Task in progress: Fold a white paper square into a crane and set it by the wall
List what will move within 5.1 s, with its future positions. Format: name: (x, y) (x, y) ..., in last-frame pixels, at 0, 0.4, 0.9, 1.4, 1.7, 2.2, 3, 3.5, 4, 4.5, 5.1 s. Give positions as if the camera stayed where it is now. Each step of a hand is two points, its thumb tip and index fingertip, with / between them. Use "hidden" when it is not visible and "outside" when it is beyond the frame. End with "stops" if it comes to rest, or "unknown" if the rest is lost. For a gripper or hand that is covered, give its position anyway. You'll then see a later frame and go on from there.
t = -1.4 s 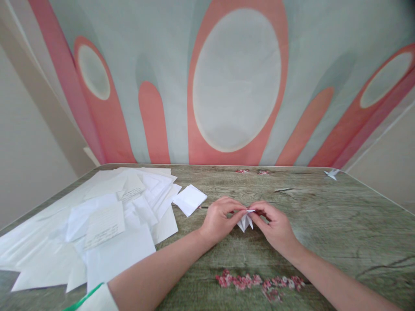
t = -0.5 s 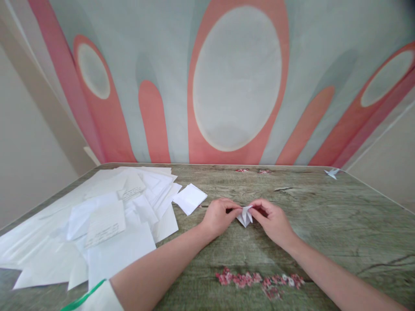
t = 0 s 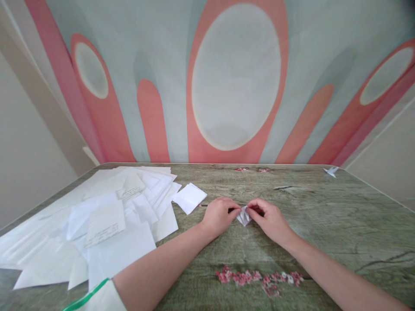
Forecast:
left hand: (241, 211)/(243, 213) (239, 211)/(241, 212) (240, 211)/(240, 212) (241, 212)/(242, 212) (243, 214)/(239, 214) (241, 215)/(239, 215) (242, 214)/(236, 215) (239, 214)/(237, 215) (236, 221)/(239, 218) stops
right hand: (247, 210)/(246, 210) (247, 212)/(244, 209) (248, 212)/(245, 211) (250, 213)/(244, 211) (251, 214)/(242, 212) (250, 215)/(239, 211) stops

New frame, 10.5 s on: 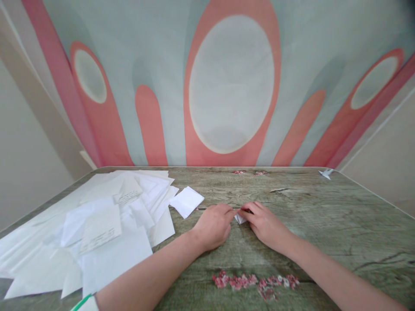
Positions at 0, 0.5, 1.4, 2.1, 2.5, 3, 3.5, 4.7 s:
left hand: (229, 223)/(239, 215) (229, 223)/(244, 210) (230, 221)/(242, 204) (235, 222)/(243, 207) (238, 223)/(237, 213) (237, 222)/(237, 218) (235, 213)/(235, 216) (238, 220)/(242, 215)
right hand: (249, 219)/(237, 216) (248, 223)/(236, 216) (258, 236)/(234, 222) (243, 215)/(246, 211) (242, 220)/(244, 217) (241, 218)/(242, 220) (239, 217)/(244, 227) (242, 220)/(241, 222)

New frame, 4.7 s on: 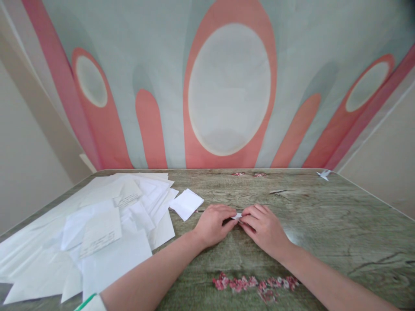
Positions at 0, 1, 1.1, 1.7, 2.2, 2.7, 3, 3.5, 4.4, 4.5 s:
left hand: (237, 222)/(242, 217) (235, 224)/(241, 216) (235, 223)/(241, 217) (233, 221)/(240, 215) (235, 221)/(240, 214) (234, 221)/(240, 215) (230, 220)/(236, 213) (227, 217)/(234, 213) (233, 217)/(233, 212) (235, 220)/(234, 213)
right hand: (242, 222)/(241, 224) (249, 218)/(242, 221) (249, 218)/(242, 221) (248, 220)/(241, 222) (246, 223)/(241, 227) (243, 225)/(238, 229) (241, 227)/(237, 230) (240, 227)/(236, 230) (239, 216)/(232, 217) (239, 216)/(232, 216)

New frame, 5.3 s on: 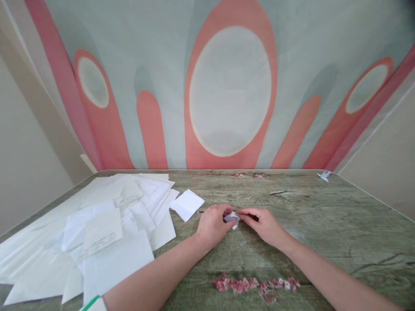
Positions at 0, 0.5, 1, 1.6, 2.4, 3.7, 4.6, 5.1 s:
left hand: (232, 222)/(234, 214) (233, 222)/(234, 213) (234, 222)/(235, 212) (235, 219)/(235, 212) (235, 215)/(237, 214) (232, 219)/(236, 219) (237, 222)/(239, 222) (239, 227)/(239, 224)

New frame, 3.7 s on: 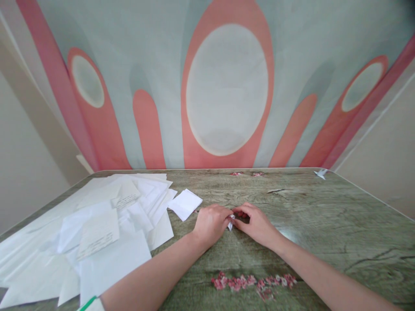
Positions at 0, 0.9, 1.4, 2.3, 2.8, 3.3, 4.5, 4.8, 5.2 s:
left hand: (230, 218)/(233, 218) (235, 221)/(237, 220) (236, 226)/(237, 222) (239, 241)/(236, 221) (241, 245)/(239, 219) (239, 246)/(239, 222) (234, 234)/(237, 203) (238, 234)/(237, 205) (228, 212)/(232, 211)
right hand: (233, 220)/(232, 215) (237, 219)/(234, 217) (236, 219)/(233, 218) (239, 225)/(235, 227) (243, 221)/(236, 222) (241, 224)/(233, 224) (238, 223)/(234, 219) (239, 219)/(233, 218) (242, 214)/(237, 215)

